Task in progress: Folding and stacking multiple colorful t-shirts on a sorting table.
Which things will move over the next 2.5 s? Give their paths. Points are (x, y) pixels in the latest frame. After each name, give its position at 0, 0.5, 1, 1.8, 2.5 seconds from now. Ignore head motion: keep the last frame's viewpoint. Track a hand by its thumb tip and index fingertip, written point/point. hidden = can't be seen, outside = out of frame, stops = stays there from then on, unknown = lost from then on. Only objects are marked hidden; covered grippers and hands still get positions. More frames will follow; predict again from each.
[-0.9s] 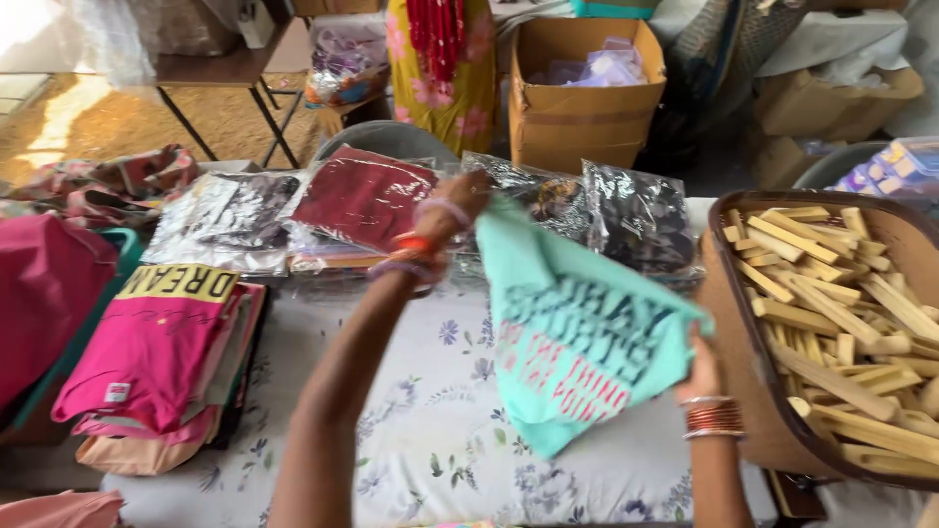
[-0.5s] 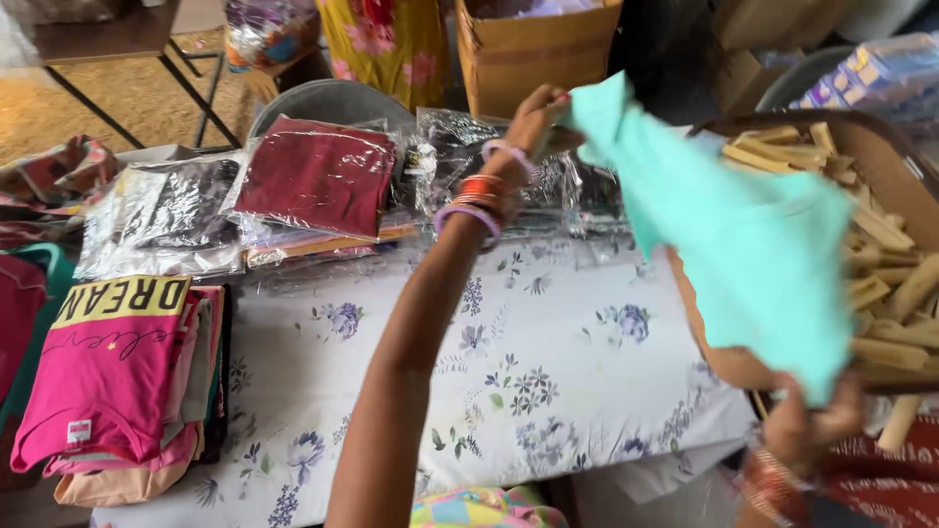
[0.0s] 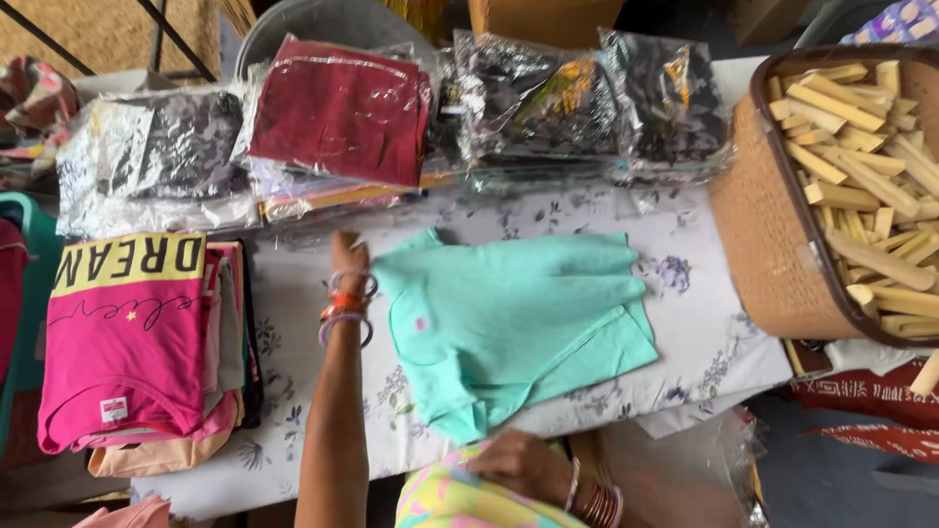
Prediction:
mint green t-shirt: (514, 320) (497, 310) (506, 318) (509, 341) (521, 338)
left hand: (367, 242)/(362, 232) (472, 408)/(482, 349) (386, 414)/(388, 401) (369, 299)/(357, 281) (403, 279)/(389, 271)
right hand: (487, 474)/(479, 462) (614, 361)/(588, 335) (623, 340)/(610, 337) (633, 272)/(628, 263) (616, 247)/(622, 237)

